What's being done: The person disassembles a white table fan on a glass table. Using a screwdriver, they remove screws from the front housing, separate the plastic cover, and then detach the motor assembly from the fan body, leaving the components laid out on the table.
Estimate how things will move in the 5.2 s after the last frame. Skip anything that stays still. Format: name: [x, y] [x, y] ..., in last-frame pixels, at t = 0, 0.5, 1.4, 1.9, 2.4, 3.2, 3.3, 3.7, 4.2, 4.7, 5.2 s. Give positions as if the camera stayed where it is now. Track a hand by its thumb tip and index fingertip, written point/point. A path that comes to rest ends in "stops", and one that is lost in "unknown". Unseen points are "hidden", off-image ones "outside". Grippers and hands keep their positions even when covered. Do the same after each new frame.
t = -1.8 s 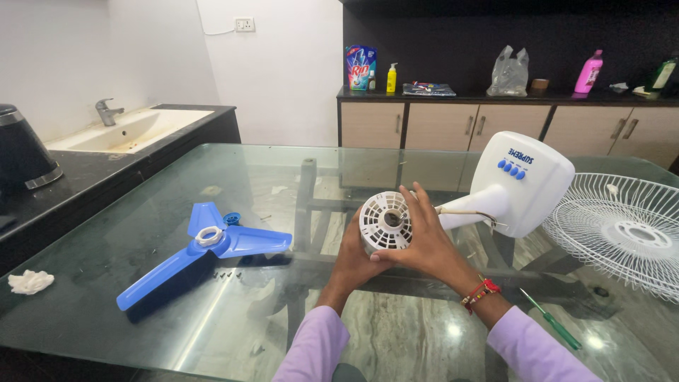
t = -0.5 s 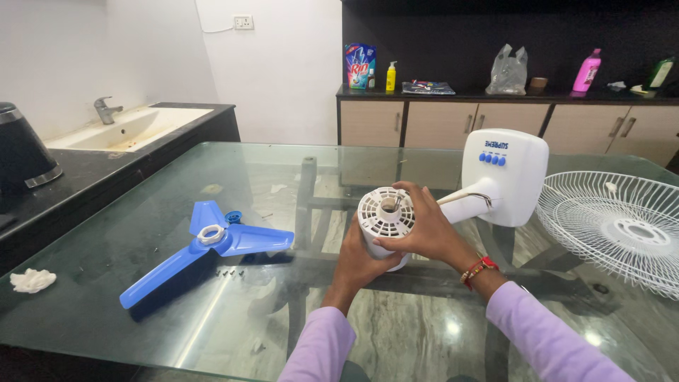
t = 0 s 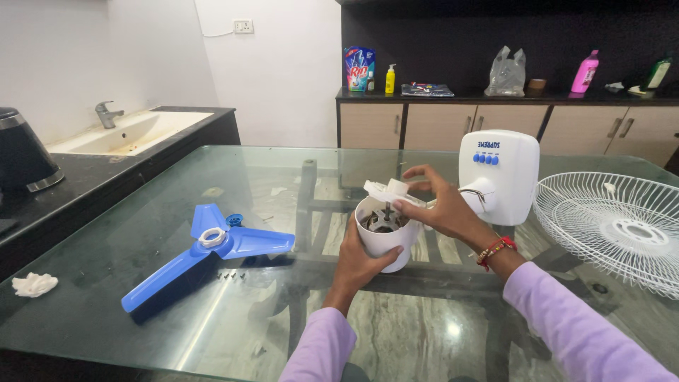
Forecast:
round white slotted motor cover: [393, 194] [390, 213] [391, 214] [391, 214] [389, 209] [390, 201] [392, 191] [411, 198] [422, 238] [452, 229] [453, 238]
left hand: [400, 249]/[366, 205] [404, 254]/[360, 202] [373, 237]/[343, 204] [372, 224]/[344, 211] [417, 214]/[353, 190] [418, 220]/[359, 177] [417, 210]/[361, 165] [430, 233]/[393, 172] [444, 280]/[410, 213] [411, 250]/[350, 205] [399, 234]/[355, 197]
right hand: [398, 208]/[408, 177] [399, 247]/[408, 186] [437, 233]/[442, 210] [449, 231]/[447, 219] [441, 232]/[437, 226] [440, 232]/[434, 229] [440, 231]/[435, 229] [451, 226]/[440, 224] [451, 229]/[445, 217] [480, 227]/[476, 220] [481, 230]/[476, 225]

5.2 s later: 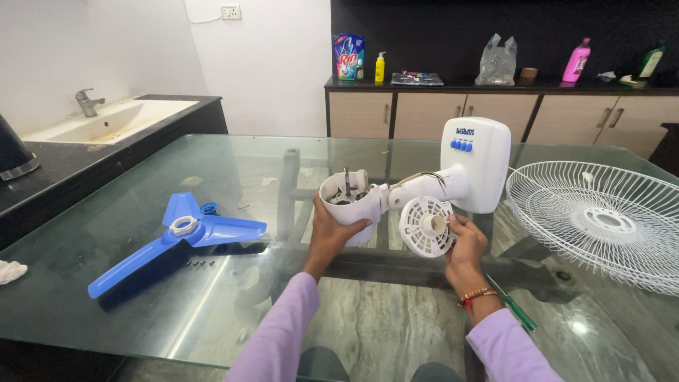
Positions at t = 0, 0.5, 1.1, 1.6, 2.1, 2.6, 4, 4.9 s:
round white slotted motor cover: [428, 226] [419, 219] [402, 221] [402, 218] [392, 214] [409, 205] [397, 234] [301, 210]
left hand: [370, 223]/[328, 187] [366, 219]/[326, 181] [354, 223]/[347, 222] [356, 225]/[359, 226] [352, 228]/[363, 230] [354, 224]/[366, 220] [409, 274]/[369, 206] [317, 238]/[269, 198]
right hand: [453, 218]/[450, 213] [448, 216]/[444, 213] [429, 218]/[428, 211] [427, 226]/[421, 224] [404, 243]/[411, 235] [418, 225]/[426, 222] [432, 215]/[422, 223] [436, 215]/[417, 225]

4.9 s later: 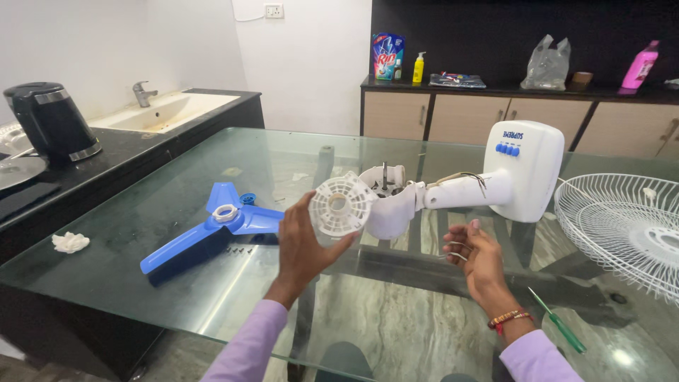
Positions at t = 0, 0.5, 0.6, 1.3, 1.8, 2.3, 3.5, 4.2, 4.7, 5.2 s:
round white slotted motor cover: [339, 206] [274, 177] [269, 178] [279, 186] [269, 175] [274, 190] [281, 192] stops
left hand: [353, 236]/[310, 192] [287, 183]/[247, 162] [285, 176]/[244, 156] [294, 182]/[262, 156] [282, 167]/[255, 144] [291, 179]/[268, 154] [301, 193]/[275, 168] [269, 192]/[227, 172] [259, 226]/[221, 186] [254, 227]/[217, 187]
right hand: [476, 221]/[454, 230] [468, 218]/[447, 230] [467, 218]/[445, 229] [462, 218]/[437, 231] [461, 221]/[438, 233] [463, 224]/[442, 236] stops

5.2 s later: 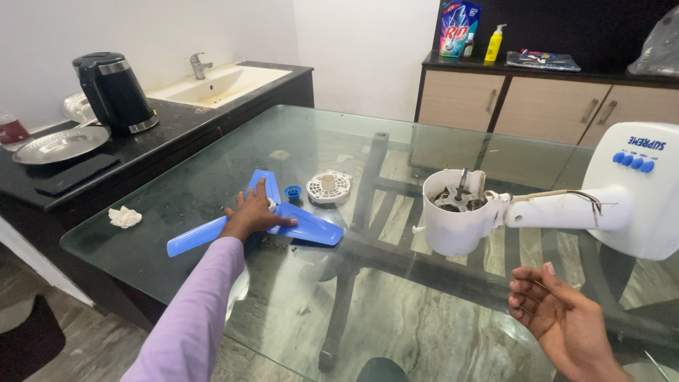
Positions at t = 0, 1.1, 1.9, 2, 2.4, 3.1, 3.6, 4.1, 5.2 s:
left hand: [295, 226]/[260, 178] [291, 233]/[265, 180] [289, 216]/[259, 169] [296, 210]/[265, 166] [386, 232]/[355, 185] [467, 236]/[413, 192] [464, 233]/[413, 193] [458, 235]/[415, 194] [468, 239]/[425, 191]
right hand: [555, 267]/[518, 276] [550, 267]/[516, 275] [556, 266]/[523, 273] [555, 263]/[522, 270] [561, 258]/[531, 263] [584, 253]/[547, 257] [530, 249]/[533, 243] [527, 268]/[539, 249] [538, 266]/[540, 254]

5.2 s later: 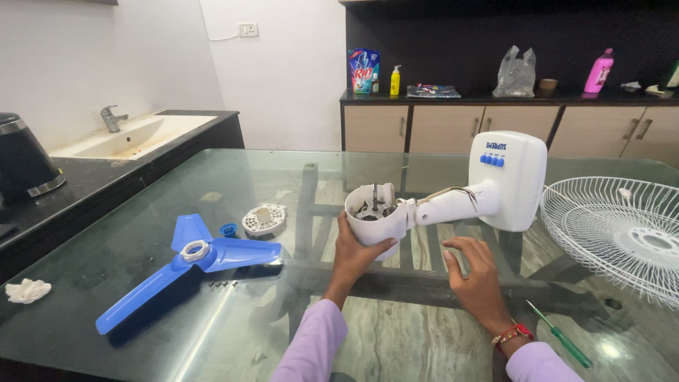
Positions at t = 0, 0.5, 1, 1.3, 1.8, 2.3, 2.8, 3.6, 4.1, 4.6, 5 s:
white table fan body: [454, 206] [474, 215] [477, 217] [476, 217] [475, 217] [483, 219] [490, 222] [482, 226] [480, 225] [478, 226] [473, 226]
left hand: [394, 242]/[354, 207] [404, 265]/[369, 218] [407, 266]/[375, 218] [408, 266]/[376, 219] [415, 282]/[377, 217] [401, 273]/[380, 215] [400, 280]/[378, 215] [386, 291]/[373, 219] [378, 292]/[367, 213] [381, 297]/[362, 214] [360, 238]/[346, 217]
right hand: [448, 254]/[448, 243] [455, 248]/[457, 234] [510, 234]/[537, 222] [544, 214]/[587, 197] [528, 175]/[557, 146] [566, 202]/[598, 194] [582, 243]/[620, 242] [562, 259]/[604, 264] [560, 257]/[602, 264] [558, 260]/[600, 267] [553, 268]/[590, 270]

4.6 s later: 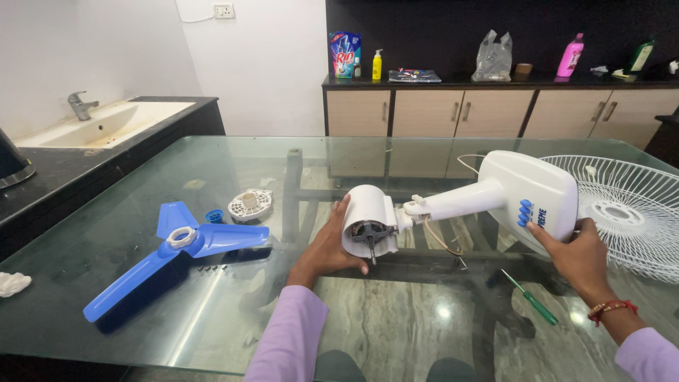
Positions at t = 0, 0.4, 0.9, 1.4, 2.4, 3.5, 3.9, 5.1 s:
left hand: [367, 273]/[346, 194] [344, 218]/[330, 199] [331, 218]/[325, 219] [325, 213]/[321, 218] [323, 217]/[329, 218] [343, 220]/[342, 209] [453, 295]/[444, 255] [437, 293]/[442, 264]
right hand: [531, 229]/[568, 234] [526, 237]/[559, 237] [539, 220]/[571, 202] [436, 231]/[433, 216] [515, 278]/[514, 267] [428, 224]/[428, 215] [422, 231]/[421, 224] [428, 237]/[424, 229]

